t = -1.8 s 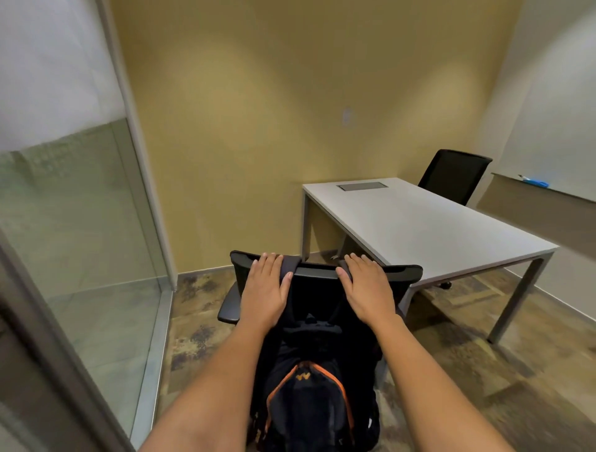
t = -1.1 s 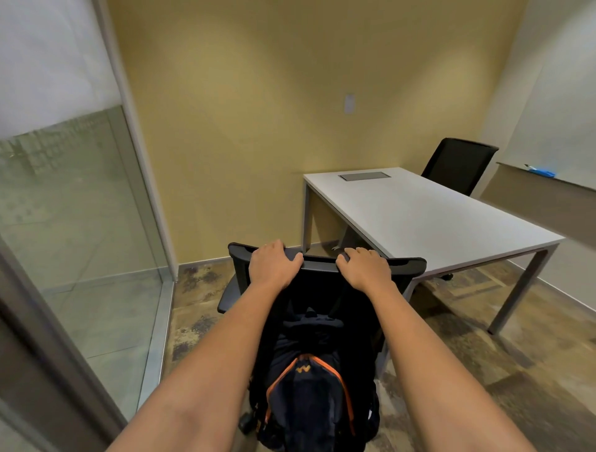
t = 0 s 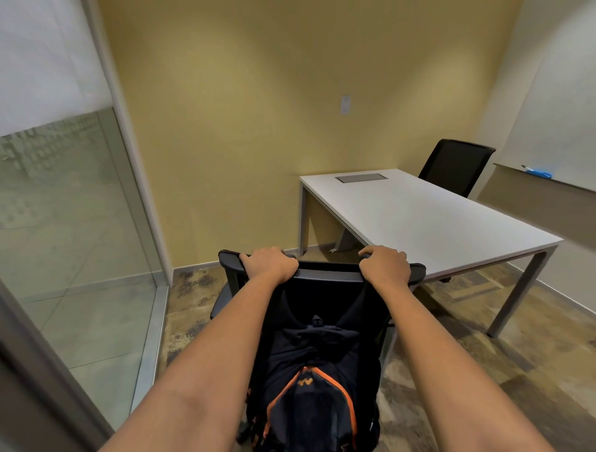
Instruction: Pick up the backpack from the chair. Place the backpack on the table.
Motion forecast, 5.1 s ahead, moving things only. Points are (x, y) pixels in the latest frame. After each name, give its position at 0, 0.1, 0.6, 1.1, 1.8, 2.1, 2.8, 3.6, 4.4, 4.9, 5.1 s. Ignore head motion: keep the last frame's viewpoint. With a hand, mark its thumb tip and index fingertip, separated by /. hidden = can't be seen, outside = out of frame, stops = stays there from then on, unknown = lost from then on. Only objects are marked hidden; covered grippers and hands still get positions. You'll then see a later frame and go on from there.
black backpack with orange trim: (312, 387) (315, 387) (330, 382) (322, 393) (292, 414) (297, 436) outside (126, 345) (142, 221) (152, 201) (152, 194)
left hand: (287, 260)/(283, 260) (286, 260)/(284, 259) (280, 254)/(278, 260) (277, 254)/(231, 255) (236, 271)/(226, 287) (249, 294)/(233, 307) (222, 242)/(229, 269) (107, 242)/(117, 264) (105, 152)/(107, 174) (127, 154)/(126, 173) (129, 155)/(125, 173)
right hand: (369, 259)/(361, 251) (375, 258)/(367, 253) (422, 257)/(415, 255) (439, 289)/(431, 274) (403, 305)/(394, 291) (337, 310)/(329, 296) (208, 280)/(227, 296) (147, 138)/(157, 155) (201, 175)/(187, 178) (194, 169)/(192, 170) (191, 160)/(190, 164)

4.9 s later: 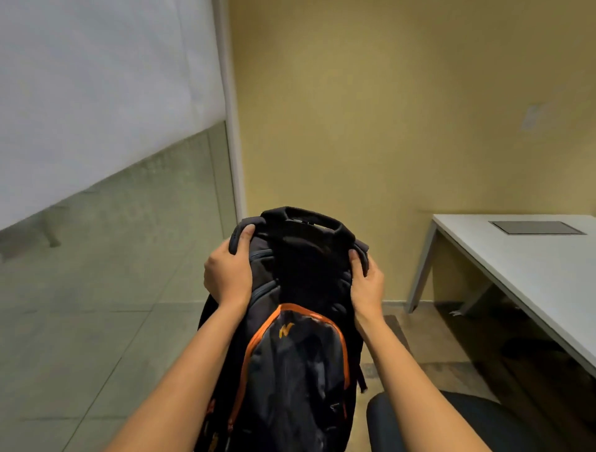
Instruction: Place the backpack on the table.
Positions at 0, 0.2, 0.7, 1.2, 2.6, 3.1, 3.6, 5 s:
black backpack with orange trim: (286, 345) (284, 315) (303, 254) (339, 210) (440, 165) (475, 155) (484, 158) (493, 170)
left hand: (247, 225)/(240, 263) (245, 215)/(236, 247) (281, 176)/(274, 200) (323, 151)/(315, 169) (432, 113)/(424, 129) (462, 107)/(456, 123) (473, 113)/(470, 127) (479, 138)/(469, 145)
right hand: (351, 250)/(344, 249) (342, 227)/(337, 232) (355, 188)/(350, 197) (384, 161)/(378, 174) (486, 119)/(483, 135) (515, 104)/(513, 117) (524, 112)/(520, 125) (525, 143)/(525, 149)

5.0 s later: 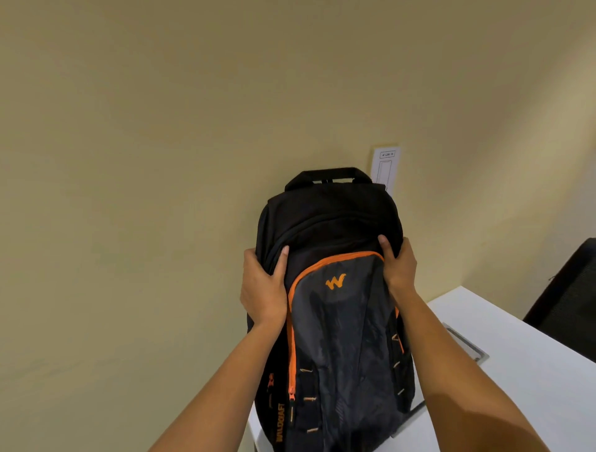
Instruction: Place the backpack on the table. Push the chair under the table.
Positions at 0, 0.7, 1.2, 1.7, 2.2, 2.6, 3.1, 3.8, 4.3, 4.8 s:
black backpack with orange trim: (333, 317) (327, 323) (323, 328) (328, 323) stops
left hand: (283, 244)/(265, 259) (302, 309)/(291, 272) (297, 326)/(290, 288) (275, 381)/(278, 335) outside/(186, 437) outside unknown
right hand: (382, 235)/(385, 243) (370, 284)/(397, 266) (367, 343)/(390, 306) (347, 380)/(372, 348) outside outside unknown

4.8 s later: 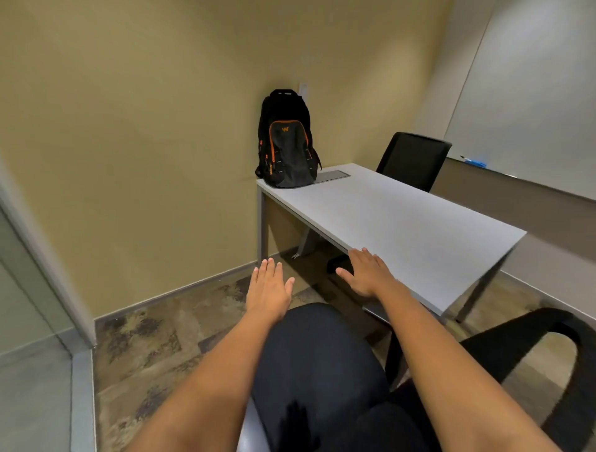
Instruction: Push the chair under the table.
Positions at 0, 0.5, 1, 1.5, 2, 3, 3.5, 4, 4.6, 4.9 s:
black wheeled office chair: (359, 401) (359, 401) outside outside outside (457, 442) (390, 382) (338, 328) (311, 266) (304, 249)
left hand: (290, 274)/(278, 258) (339, 331)/(316, 308) (450, 377)/(411, 375) (514, 397)/(471, 393) (507, 375)/(469, 373) (414, 340)/(397, 354) (348, 293)/(347, 315) (310, 249)/(309, 265) (292, 206)/(292, 216) (288, 192)/(290, 202)
right hand: (339, 266)/(350, 246) (415, 316)/(425, 288) (487, 364)/(473, 335) (553, 357)/(510, 338) (529, 333)/(499, 334) (472, 321)/(447, 323) (418, 283)/(405, 291) (377, 252)/(371, 263) (344, 213)/(342, 222) (334, 201)/(334, 208)

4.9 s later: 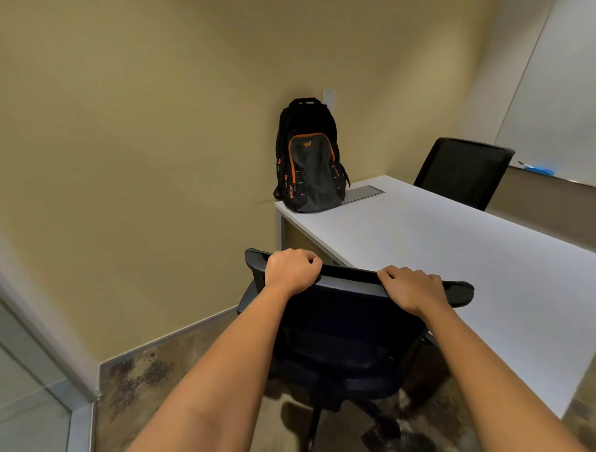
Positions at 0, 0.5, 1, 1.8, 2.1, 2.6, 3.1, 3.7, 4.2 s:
black wheeled office chair: (340, 345) (307, 293) (290, 264) (295, 233) (288, 225) (283, 217) (282, 219) (275, 223) (265, 225)
left hand: (314, 255)/(316, 266) (299, 221)/(299, 233) (292, 202)/(295, 211) (297, 180)/(300, 190) (298, 176)/(299, 186) (298, 173)/(292, 182) (296, 172)/(287, 181) (284, 180)/(293, 178) (272, 197)/(280, 184)
right hand: (385, 268)/(382, 274) (356, 237)/(358, 245) (335, 219)/(340, 228) (325, 194)/(335, 203) (323, 188)/(328, 202) (321, 183)/(324, 199) (322, 189)/(325, 201) (311, 193)/(320, 201) (291, 201)/(305, 199)

